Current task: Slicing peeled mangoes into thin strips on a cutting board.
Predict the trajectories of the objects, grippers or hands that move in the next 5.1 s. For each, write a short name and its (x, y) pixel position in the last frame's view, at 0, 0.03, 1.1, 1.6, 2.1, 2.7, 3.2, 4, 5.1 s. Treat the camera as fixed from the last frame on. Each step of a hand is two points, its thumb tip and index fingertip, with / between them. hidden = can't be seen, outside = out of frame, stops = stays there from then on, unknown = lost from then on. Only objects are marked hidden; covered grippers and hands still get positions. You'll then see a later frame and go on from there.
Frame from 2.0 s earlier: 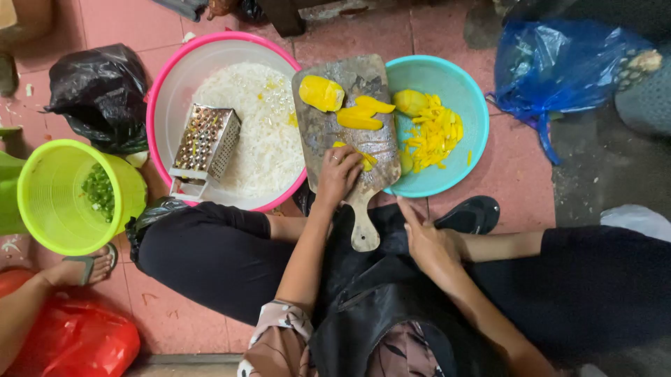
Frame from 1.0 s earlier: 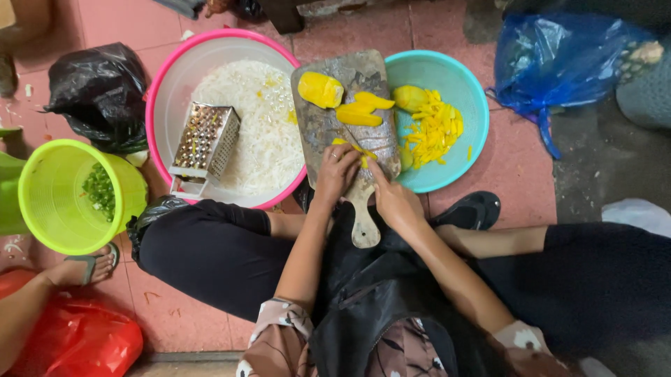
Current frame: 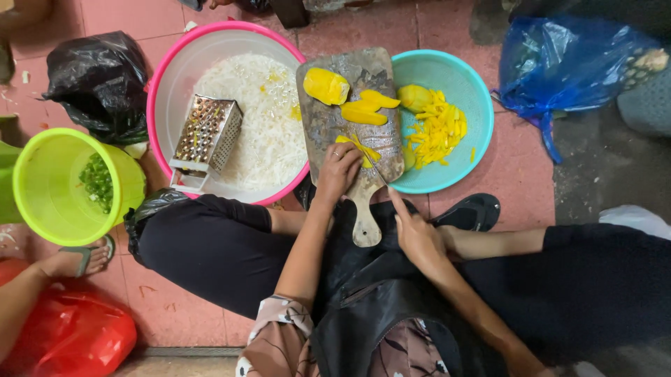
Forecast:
red-handled kitchen knife: (382, 176) (382, 177) (392, 172) (395, 170) (387, 166) (380, 164) (366, 161) (370, 168) (375, 164)
left hand: (362, 158)/(362, 154) (362, 158)/(362, 153) (361, 158)/(361, 153) (361, 158)/(360, 154) (362, 158)/(361, 152) (342, 150)/(341, 144) (356, 155)/(356, 150) stops
right hand: (399, 220)/(393, 191) (400, 222)/(395, 193) (407, 217)/(404, 190) (406, 209)/(402, 181) (400, 202)/(395, 172) (393, 201)/(386, 172) (380, 198)/(373, 169) (386, 206)/(378, 177) (393, 200)/(384, 172)

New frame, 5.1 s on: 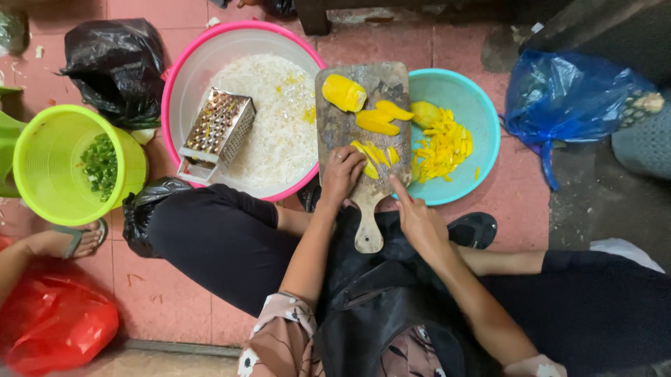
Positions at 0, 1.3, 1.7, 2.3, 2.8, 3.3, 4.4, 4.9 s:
red-handled kitchen knife: (386, 170) (358, 148) (385, 182) (387, 168) (388, 170) (381, 170) (370, 157) (364, 147)
left hand: (365, 162)/(364, 160) (362, 163)/(362, 161) (362, 161)/(362, 159) (361, 161)/(361, 159) (362, 161)/(362, 160) (362, 162)/(362, 160) (366, 165)/(364, 163) (372, 176)/(366, 162)
right hand: (400, 206)/(393, 178) (375, 185)/(368, 155) (404, 231)/(399, 201) (401, 198)/(392, 174) (402, 203)/(398, 174) (395, 206)/(391, 180) (388, 198)/(382, 169) (380, 189)/(374, 161)

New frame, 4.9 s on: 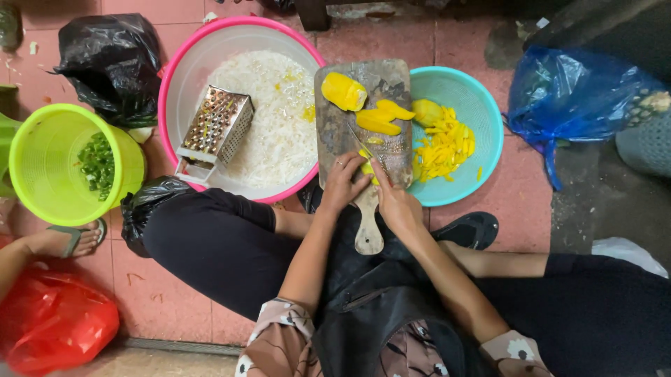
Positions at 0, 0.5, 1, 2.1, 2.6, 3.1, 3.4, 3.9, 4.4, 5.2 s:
red-handled kitchen knife: (363, 147) (363, 145) (387, 181) (386, 176) (386, 172) (384, 167) (380, 169) (407, 178) (400, 165) (408, 173)
peeled mango slice: (368, 167) (369, 166) (371, 165) (369, 166) (368, 165) (368, 164) (369, 166) (367, 163) (378, 161) (380, 156)
bunch of thin mango strips: hidden hidden (374, 156) (374, 156) (374, 156) (374, 156) (374, 156) (393, 159) (395, 165) (404, 176)
left hand: (371, 176)/(365, 161) (378, 180)/(365, 157) (377, 179)/(366, 155) (376, 179)/(364, 157) (375, 180)/(364, 157) (375, 180)/(364, 157) (376, 179)/(365, 156) (377, 166)/(369, 157) (386, 152)/(385, 150) (388, 156)/(386, 151)
right hand: (379, 189)/(373, 161) (384, 192)/(378, 166) (416, 233)/(408, 204) (402, 208)/(396, 180) (400, 207)/(397, 178) (398, 206)/(395, 175) (400, 210)/(392, 177) (418, 218)/(418, 187) (418, 202)/(413, 173) (419, 216)/(419, 185)

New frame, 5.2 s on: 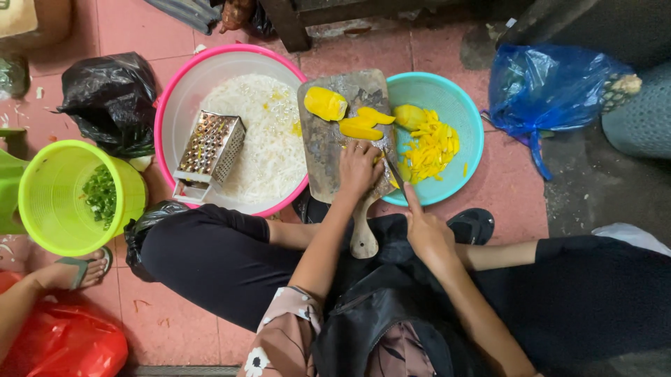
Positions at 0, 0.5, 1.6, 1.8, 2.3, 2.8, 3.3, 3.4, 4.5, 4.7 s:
red-handled kitchen knife: (396, 175) (414, 173) (405, 173) (418, 173) (381, 174) (393, 179) (391, 177) (390, 175) (388, 183) (381, 187)
peeled mango slice: (372, 162) (370, 175) (361, 177) (364, 175) (362, 176) (362, 168) (360, 173) (362, 170) (358, 188) (352, 166)
left hand: (379, 161)/(377, 157) (373, 157)/(372, 153) (349, 184)/(351, 170) (351, 181)/(351, 168) (349, 183)/(349, 169) (351, 181)/(347, 168) (350, 175)/(350, 173) (354, 174)/(348, 165) (357, 182)/(350, 174) (348, 165)/(339, 161)
right hand: (411, 216)/(409, 186) (416, 207)/(420, 173) (410, 201)/(415, 172) (424, 208)/(429, 177) (396, 202)/(391, 176) (410, 219)/(408, 190) (409, 217)/(405, 189) (405, 218)/(404, 190) (398, 221)/(403, 192) (392, 221)/(405, 208)

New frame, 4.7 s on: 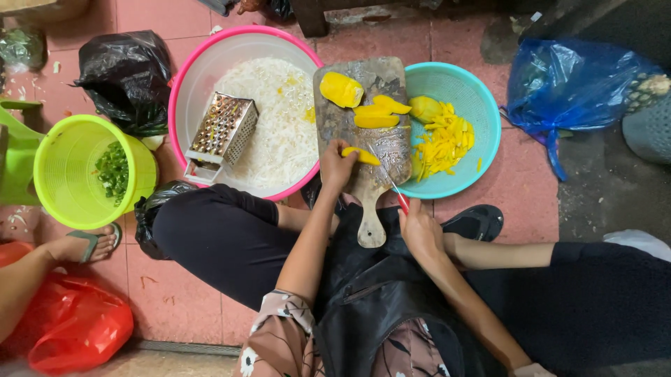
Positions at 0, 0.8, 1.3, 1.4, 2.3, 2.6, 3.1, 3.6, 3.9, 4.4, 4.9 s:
red-handled kitchen knife: (390, 178) (380, 166) (396, 182) (391, 184) (402, 182) (389, 186) (373, 167) (386, 160) (383, 170) (402, 191) (392, 173)
peeled mango slice: (362, 155) (362, 154) (362, 156) (361, 156) (364, 158) (364, 158) (365, 161) (374, 159) stops
left hand: (357, 154)/(348, 149) (356, 153)/(349, 148) (357, 155)/(350, 151) (357, 155)/(350, 152) (358, 155)/(351, 152) (357, 156)/(351, 152) (354, 158)/(351, 154) (371, 168)/(365, 152) (375, 170)/(369, 159) stops
right hand: (399, 213)/(412, 200) (396, 197)/(407, 186) (405, 208)/(414, 205) (405, 212)/(412, 207) (415, 216)/(428, 212) (398, 211)/(408, 206) (401, 198)/(403, 194) (400, 192)/(410, 188) (400, 192)/(405, 183) (422, 222)/(425, 218) (407, 205)/(412, 199)

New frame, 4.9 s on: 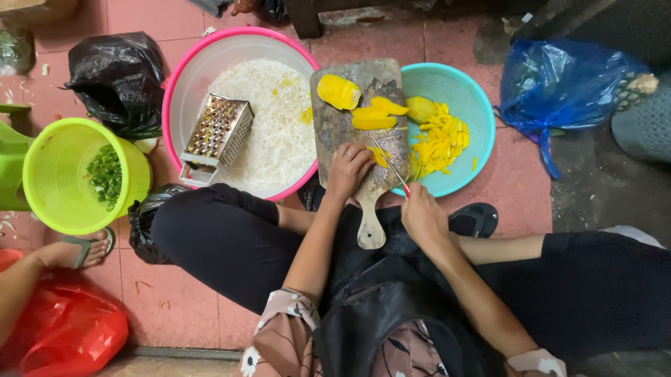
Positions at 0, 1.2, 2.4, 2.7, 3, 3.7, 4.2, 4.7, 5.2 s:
red-handled kitchen knife: (393, 168) (393, 172) (381, 161) (388, 171) (388, 168) (390, 175) (371, 157) (388, 168) (369, 154)
right hand: (408, 200)/(413, 193) (419, 214)/(410, 187) (401, 193)/(389, 164) (411, 211)/(402, 181) (409, 204)/(400, 174) (414, 215)/(404, 188) (395, 190)/(380, 162) (411, 206)/(401, 176) (395, 193)/(382, 164)

